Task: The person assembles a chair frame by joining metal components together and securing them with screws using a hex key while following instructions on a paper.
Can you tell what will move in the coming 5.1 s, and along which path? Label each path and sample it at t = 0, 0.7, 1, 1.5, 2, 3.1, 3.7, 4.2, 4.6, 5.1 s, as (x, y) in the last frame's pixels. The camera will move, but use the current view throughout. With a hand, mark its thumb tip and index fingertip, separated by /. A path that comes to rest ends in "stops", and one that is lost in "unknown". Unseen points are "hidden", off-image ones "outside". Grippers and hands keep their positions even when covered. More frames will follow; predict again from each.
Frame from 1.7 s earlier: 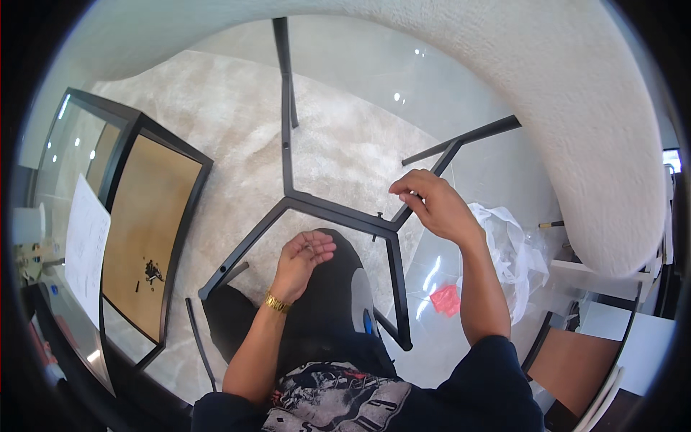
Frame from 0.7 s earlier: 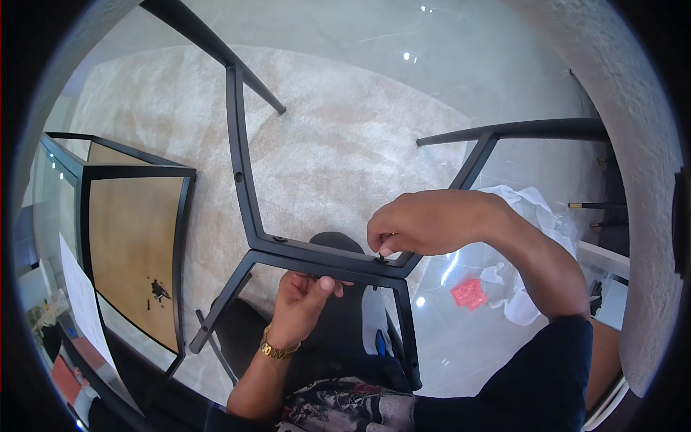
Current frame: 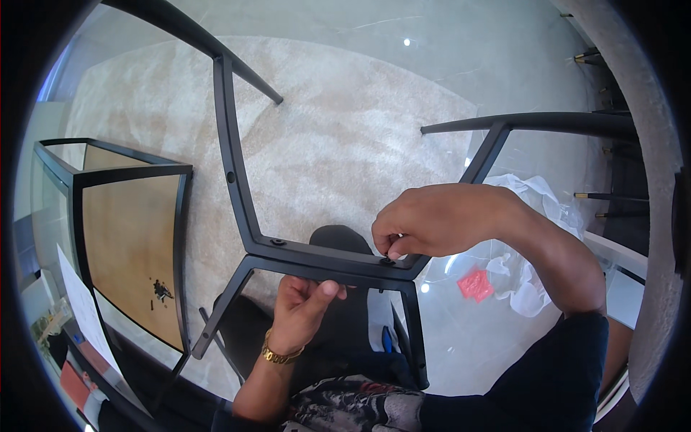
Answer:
small black washer: hidden hidden hidden (311, 355) hidden hidden hidden hidden (341, 320) (386, 286)
left hand: (332, 285)/(341, 274) (334, 279)/(344, 270) (315, 273)/(339, 260) (317, 359)/(326, 352) (280, 324)/(285, 318) (287, 286)/(287, 288) (316, 289)/(325, 288) (339, 292)/(347, 288) (299, 295)/(357, 288) (351, 316)/(370, 296)
right hand: (397, 251)/(400, 250) (385, 257)/(408, 250) (393, 247)/(412, 239) (401, 224)/(423, 223) (421, 225)/(438, 226) (394, 242)/(406, 242) (390, 254)/(404, 250) (398, 247)/(402, 241) (370, 343)/(357, 334) (395, 293)/(395, 290)

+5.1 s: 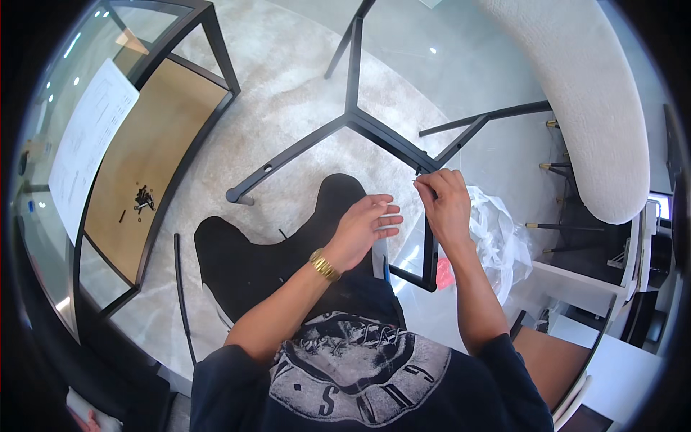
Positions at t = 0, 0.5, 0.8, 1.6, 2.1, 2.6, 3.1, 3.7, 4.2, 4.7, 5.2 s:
left hand: (383, 204)/(393, 200) (403, 175)/(417, 173) (400, 166)/(418, 169) (397, 153)/(413, 172) (383, 153)/(411, 164) (383, 164)/(399, 168) (381, 202)/(381, 190) (157, 222)/(157, 224) (157, 205)/(162, 209) (173, 236)/(174, 237) (251, 246)/(253, 241)
right hand: (421, 185)/(422, 181) (420, 178)/(424, 178) (423, 181)/(428, 170) (428, 174)/(428, 162) (424, 172)/(428, 158) (428, 173)/(430, 156) (430, 176)/(432, 149) (443, 167)/(447, 144) (446, 175)/(454, 151) (428, 180)/(438, 152) (425, 182)/(436, 153)

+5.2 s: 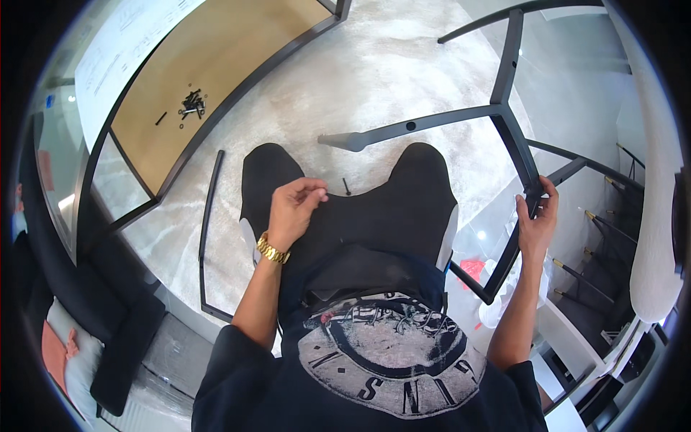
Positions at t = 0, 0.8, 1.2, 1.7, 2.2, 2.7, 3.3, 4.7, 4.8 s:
small black nut: (323, 193) (395, 206) (365, 205) (344, 209) (323, 214) hidden hidden hidden hidden
left hand: (322, 191)/(325, 185) (397, 204)/(398, 200) (368, 203)/(366, 197) (359, 197)/(361, 191) (324, 221)/(325, 209) (337, 207)/(339, 204) (339, 198)/(341, 194) (342, 190)/(344, 187) (337, 190)/(339, 187)
right hand: (522, 199)/(542, 177) (524, 199)/(541, 179) (528, 198)/(539, 176) (534, 197)/(527, 185) (535, 196)/(530, 183) (539, 203)/(534, 191) (535, 198)/(532, 184) (546, 177)/(542, 169) (541, 172)/(536, 169)

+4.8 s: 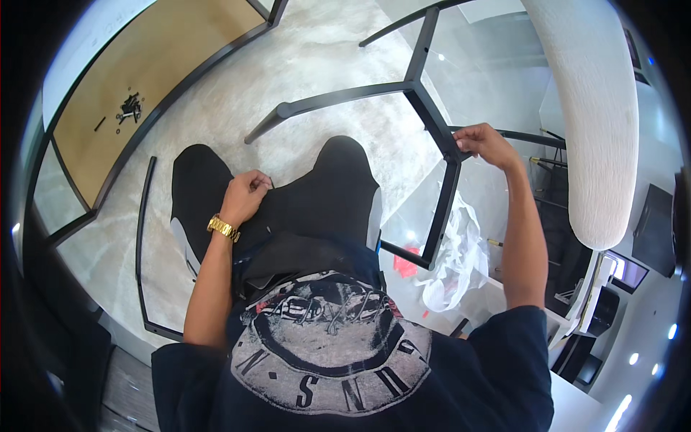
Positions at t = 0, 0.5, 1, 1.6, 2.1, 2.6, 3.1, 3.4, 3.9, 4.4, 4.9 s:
silver hex key: (126, 114) hidden hidden hidden hidden hidden (406, 206) (454, 143) (426, 146) stops
left hand: (264, 186)/(266, 184) (268, 181)/(267, 179) (220, 133)/(220, 135) (128, 126)/(126, 115) (136, 118)/(135, 112) (157, 140)/(157, 138) (416, 205)/(414, 202) (427, 175)/(417, 153) (441, 167)/(439, 146) stops
right hand: (459, 145)/(454, 143) (465, 132)/(464, 133) (464, 137)/(462, 138) (470, 141)/(466, 147) (472, 142)/(470, 149) (471, 143)/(476, 133) (448, 194)/(449, 187) (479, 136)/(477, 130) (461, 130)/(458, 128) (459, 131)/(456, 130) (457, 130)/(453, 130)

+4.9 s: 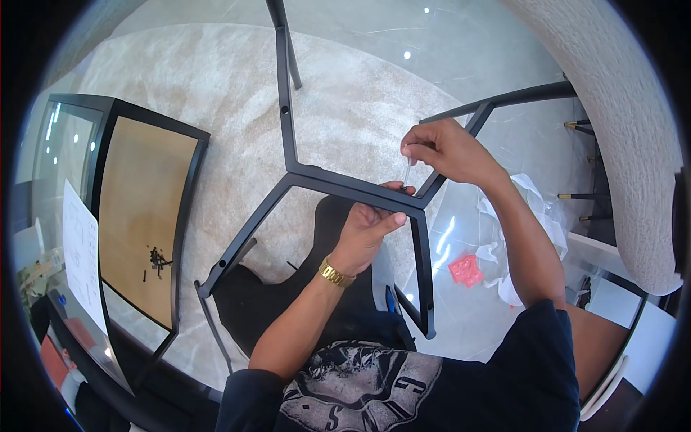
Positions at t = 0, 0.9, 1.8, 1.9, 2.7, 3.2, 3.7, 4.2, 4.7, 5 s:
left hand: (405, 218)/(402, 184) (405, 216)/(401, 183) (408, 215)/(403, 183) (407, 216)/(402, 183) (395, 212)/(392, 173) (400, 211)/(396, 180) stops
right hand: (410, 152)/(409, 152) (412, 154)/(406, 152) (405, 151)/(400, 150) (401, 153)/(397, 148) (414, 152)/(407, 150) (410, 148)/(410, 153) (413, 154)/(416, 155) (429, 155)/(413, 152) (395, 153)/(406, 155) (419, 155)/(400, 149)

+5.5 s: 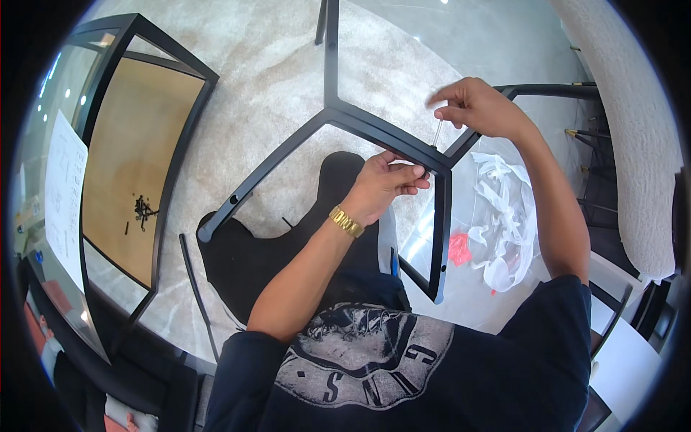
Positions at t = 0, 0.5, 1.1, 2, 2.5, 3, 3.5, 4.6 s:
silver hex key: (437, 131) (436, 130) (435, 128) (435, 127) (436, 126) (441, 124) (448, 124) (456, 117)
left hand: (420, 169)/(417, 161) (417, 168)/(415, 168) (417, 168)/(417, 168) (420, 169)/(421, 170) (419, 168)/(421, 169) (425, 170)/(424, 171) (428, 166)/(427, 167) (438, 162)/(431, 163)
right hand: (437, 111)/(443, 114) (427, 111)/(439, 118) (447, 121)/(428, 113) (441, 123)/(427, 112) (441, 123)/(427, 111) (440, 117)/(432, 110) (450, 118)/(437, 107) (459, 115)/(447, 103)

